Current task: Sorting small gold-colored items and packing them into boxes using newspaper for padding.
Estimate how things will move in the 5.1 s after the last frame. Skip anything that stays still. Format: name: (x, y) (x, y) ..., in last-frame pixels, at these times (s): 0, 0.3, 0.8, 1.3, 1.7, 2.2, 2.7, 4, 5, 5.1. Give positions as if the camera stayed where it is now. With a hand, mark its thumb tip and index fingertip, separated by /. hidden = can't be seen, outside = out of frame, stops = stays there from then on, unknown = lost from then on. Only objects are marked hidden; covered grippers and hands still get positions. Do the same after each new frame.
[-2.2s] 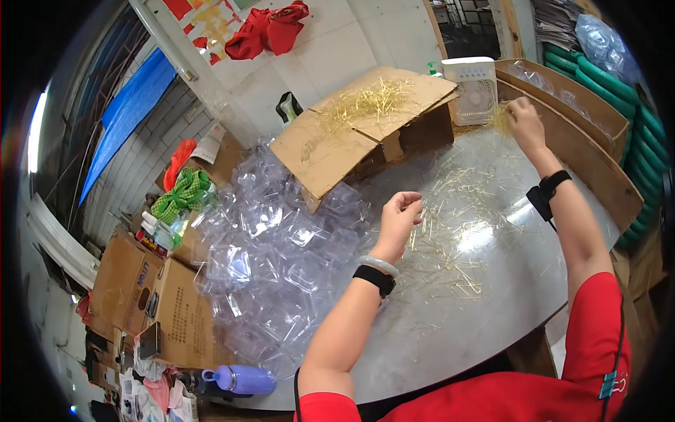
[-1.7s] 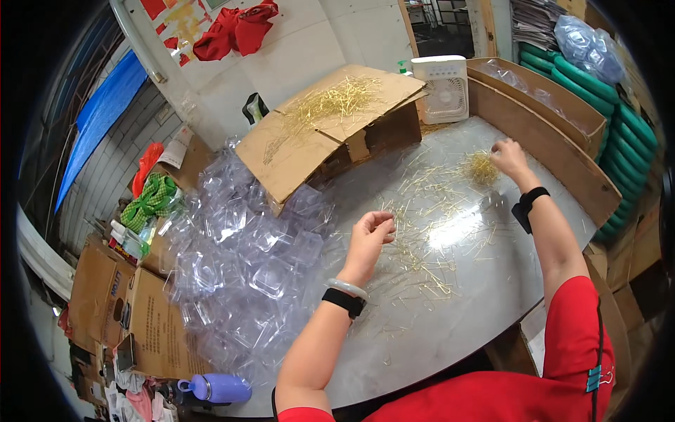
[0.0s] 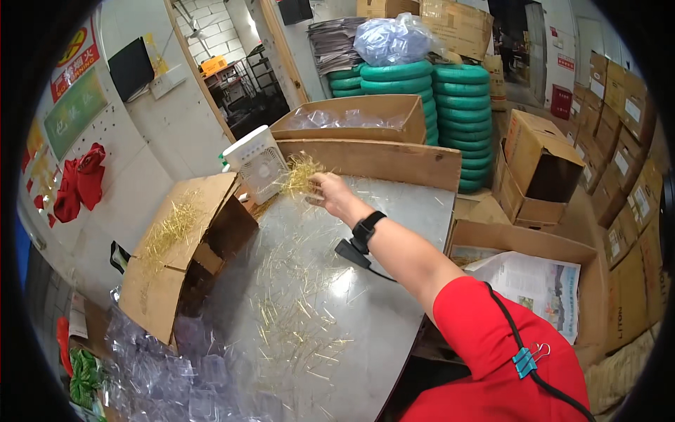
tangled bunch of gold pins: (302, 176) (302, 180) (294, 194) (312, 195) (306, 166) (311, 167) (318, 183) (312, 177) (318, 167) (323, 169)
right hand: (310, 177)/(311, 177) (309, 185)/(311, 184) (304, 184)/(303, 184) (323, 181)/(320, 183) (318, 163)/(311, 163) (321, 168)/(319, 160) (329, 171)/(321, 171) (330, 164)/(323, 168) (330, 181)/(325, 169) (332, 182)/(327, 171)

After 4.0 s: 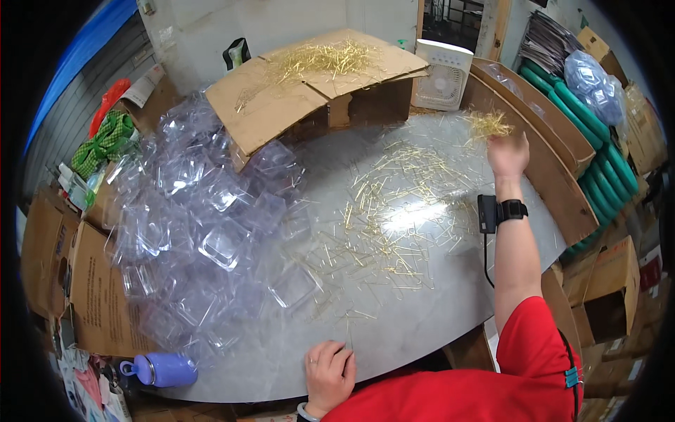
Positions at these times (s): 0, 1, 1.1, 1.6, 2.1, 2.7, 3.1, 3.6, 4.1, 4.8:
tangled bunch of gold pins: (488, 126) (496, 123) (498, 127) (488, 133) (485, 128) (484, 132) (481, 129) (482, 128) (486, 108) (475, 136)
right hand: (511, 130)/(501, 127) (497, 142)/(500, 129) (496, 144)/(499, 132) (497, 131)/(490, 132) (495, 125)/(489, 124) (493, 130)/(486, 126) (489, 120)/(484, 117) (494, 121)/(484, 122) (498, 107)/(487, 103) (488, 124)/(484, 125)

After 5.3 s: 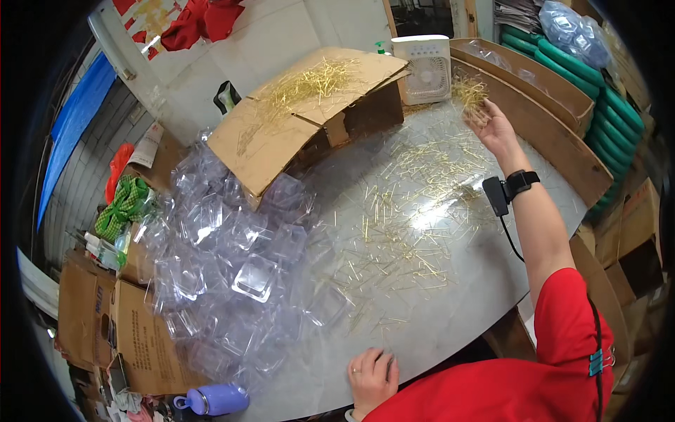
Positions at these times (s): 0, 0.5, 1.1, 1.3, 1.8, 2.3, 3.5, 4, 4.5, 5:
tangled bunch of gold pins: (469, 93) (425, 125) (374, 143) (383, 156) (365, 154) (363, 154) (390, 218) (390, 336) stops
left hand: (394, 362)/(388, 357) (394, 361)/(390, 356) (398, 362)/(392, 356) (399, 362)/(392, 356) (401, 362)/(393, 354) (402, 361)/(395, 353) (402, 355)/(372, 339) (403, 351)/(352, 333) (407, 361)/(366, 335) (393, 367)/(361, 340)
right hand: (480, 101)/(473, 102) (431, 110)/(427, 117) (396, 128)/(384, 134) (401, 131)/(386, 139) (382, 143)/(377, 140) (379, 136)/(371, 144) (398, 209)/(394, 197) (395, 341)/(373, 330) (425, 351)/(416, 304) (417, 338)/(409, 330)

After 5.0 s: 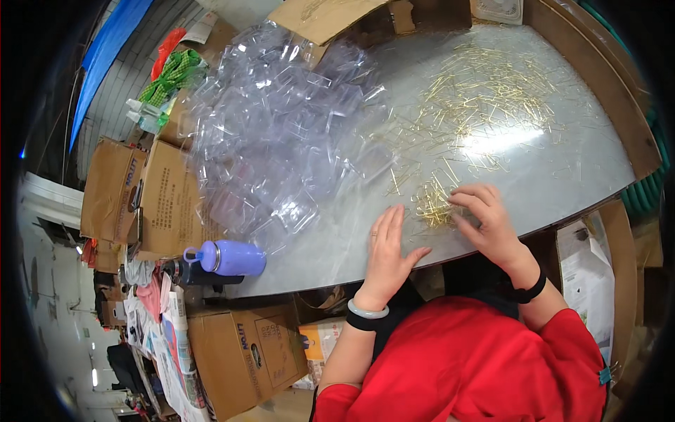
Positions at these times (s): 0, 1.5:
tangled bunch of gold pins: (435, 206) (421, 224)
left hand: (425, 249)/(401, 205) (434, 250)/(414, 209)
right hand: (459, 215)/(454, 200) (449, 240)/(444, 223)

